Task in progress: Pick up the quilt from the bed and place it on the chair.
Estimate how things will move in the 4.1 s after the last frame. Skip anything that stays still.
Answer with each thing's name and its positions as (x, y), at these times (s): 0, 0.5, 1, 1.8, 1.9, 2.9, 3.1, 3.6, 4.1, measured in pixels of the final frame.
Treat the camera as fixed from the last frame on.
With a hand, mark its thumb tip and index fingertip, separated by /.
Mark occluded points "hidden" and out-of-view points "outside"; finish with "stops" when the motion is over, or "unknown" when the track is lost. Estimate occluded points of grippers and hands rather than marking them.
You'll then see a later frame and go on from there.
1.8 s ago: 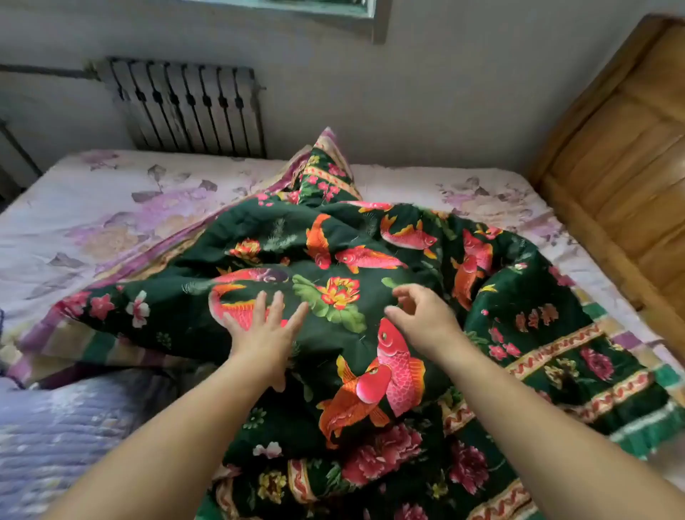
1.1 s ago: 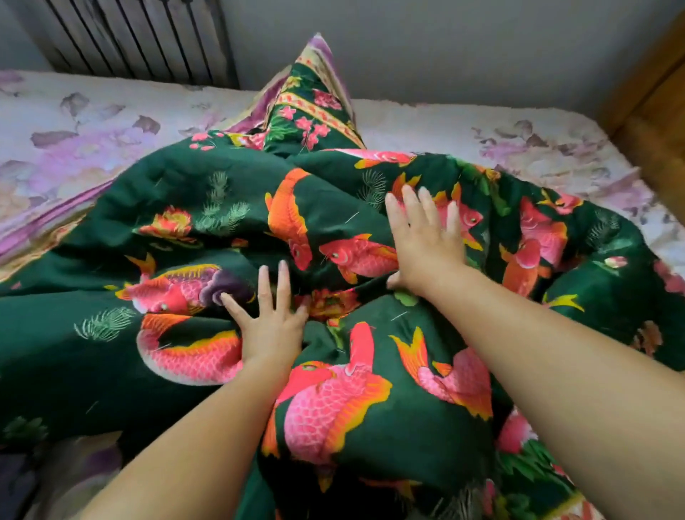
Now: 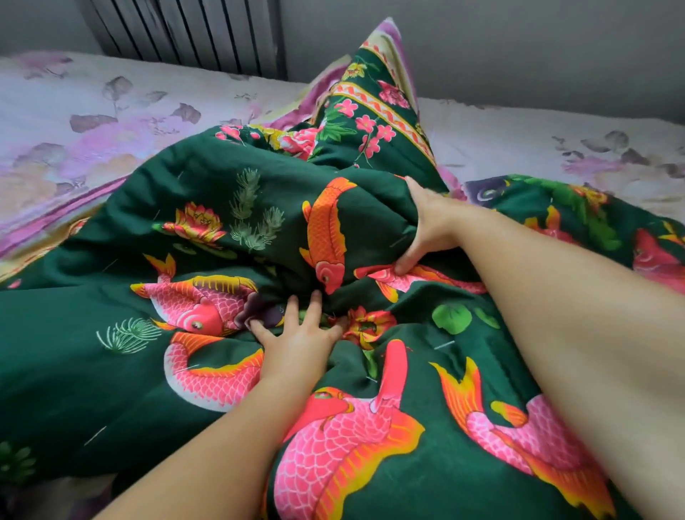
green quilt with koi pattern: (348, 306) (385, 371) hidden hidden hidden hidden hidden hidden outside
left hand: (315, 343)/(346, 314) (322, 382)/(325, 355) unknown
right hand: (391, 280)/(404, 182) (418, 340)/(432, 296) unknown

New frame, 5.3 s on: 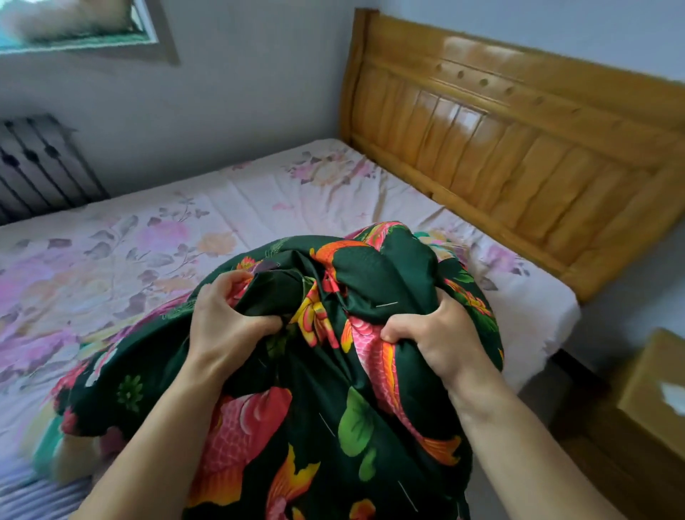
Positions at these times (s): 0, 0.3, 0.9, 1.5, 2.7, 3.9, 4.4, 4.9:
green quilt with koi pattern: (316, 359) (377, 411) outside hidden hidden hidden hidden hidden
left hand: (282, 324)/(261, 275) (356, 348)/(344, 289) outside/(580, 441) outside unknown
right hand: (384, 336)/(385, 312) (465, 389)/(475, 358) outside unknown

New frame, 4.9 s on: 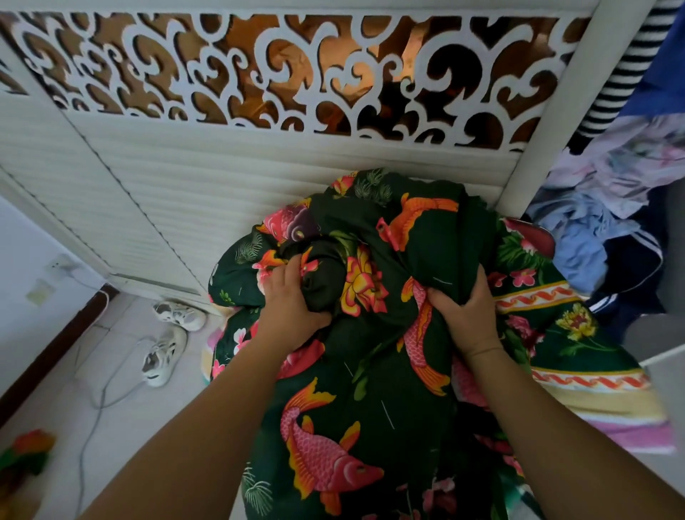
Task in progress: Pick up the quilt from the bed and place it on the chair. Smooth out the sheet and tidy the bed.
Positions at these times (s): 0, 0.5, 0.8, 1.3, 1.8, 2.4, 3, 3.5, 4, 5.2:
green quilt with koi pattern: (380, 327) (370, 364) (374, 362) (381, 357) (376, 387) outside hidden hidden hidden hidden
left hand: (329, 313)/(298, 252) (323, 392)/(318, 319) (329, 394)/(328, 331) (339, 393)/(334, 335) (295, 387)/(314, 342) outside unknown
right hand: (428, 287)/(448, 256) (419, 359)/(458, 333) (422, 370)/(455, 341) (432, 371)/(458, 348) (411, 340)/(448, 301) outside outside unknown

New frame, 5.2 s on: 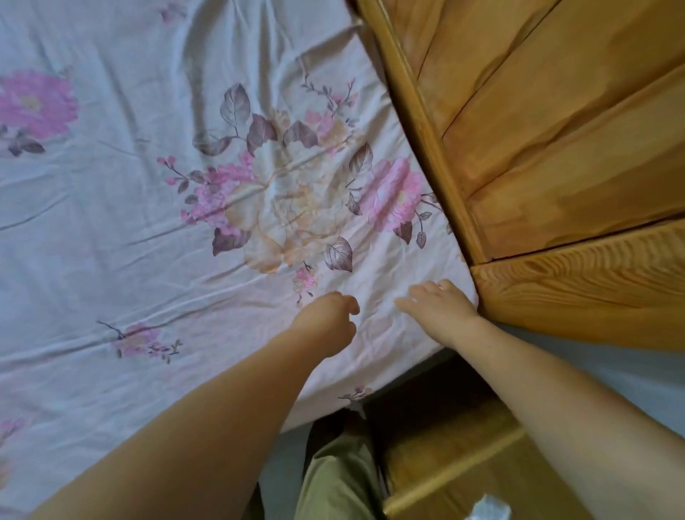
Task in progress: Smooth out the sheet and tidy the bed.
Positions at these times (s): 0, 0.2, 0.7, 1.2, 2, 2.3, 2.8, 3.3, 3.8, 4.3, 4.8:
pale pink floral bed sheet: (182, 204) (200, 204) (207, 201) (208, 220) (202, 242) (190, 261) (185, 260) (66, 188) stops
left hand: (348, 317)/(356, 303) (353, 314)/(359, 304) (344, 291)/(346, 282) (317, 299)/(319, 287) (232, 355)/(248, 308) (188, 422)/(208, 406) (125, 487)/(153, 463) (86, 345)/(123, 316) (23, 355)/(69, 307) outside outside
right hand: (423, 308)/(400, 297) (412, 297)/(401, 294) (445, 302)/(431, 303) (440, 276)/(434, 264) (282, 328)/(259, 305) (254, 411)/(246, 404) (227, 466)/(207, 452) (184, 350)/(174, 321) (151, 325)/(143, 300) outside outside

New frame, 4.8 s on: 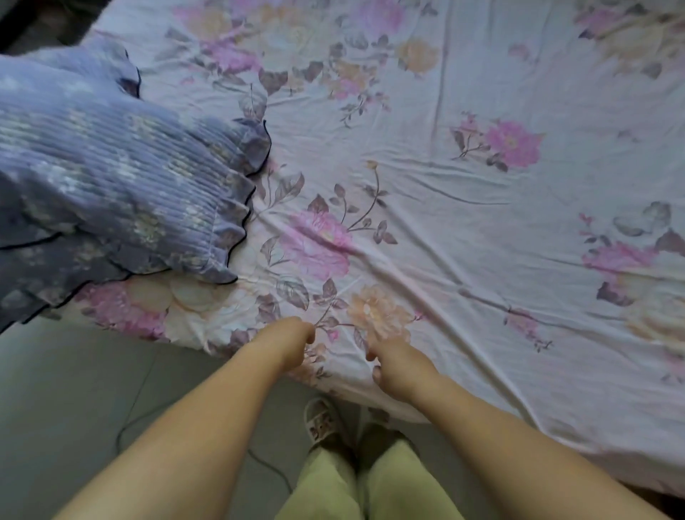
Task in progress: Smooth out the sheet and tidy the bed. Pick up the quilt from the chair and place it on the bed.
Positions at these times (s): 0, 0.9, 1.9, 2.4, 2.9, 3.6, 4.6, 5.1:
pale pink floral bed sheet: (428, 198) (413, 248) (402, 248) (396, 251) (393, 251) (414, 169) stops
left hand: (296, 346)/(313, 334) (290, 344)/(296, 335) (232, 347)/(238, 338) (177, 319)/(187, 315) (183, 320)/(199, 300) (209, 268)/(226, 262) (454, 259)/(462, 269) (438, 422)/(442, 409)
right hand: (380, 362)/(366, 349) (322, 351)/(318, 349) (266, 362)/(272, 359) (228, 331)/(234, 326) (222, 341)/(217, 313) (264, 294)/(269, 293) (495, 351)/(506, 332) (432, 512)/(424, 510)

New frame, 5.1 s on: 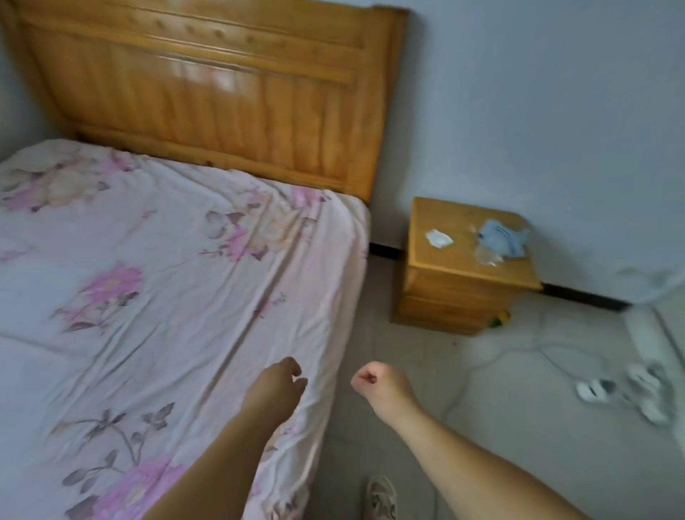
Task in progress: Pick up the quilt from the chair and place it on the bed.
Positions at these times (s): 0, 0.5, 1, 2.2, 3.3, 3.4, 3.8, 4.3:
left hand: (304, 371)/(299, 368) (594, 480)/(565, 488) outside outside outside outside outside outside
right hand: (352, 380)/(353, 386) outside unknown

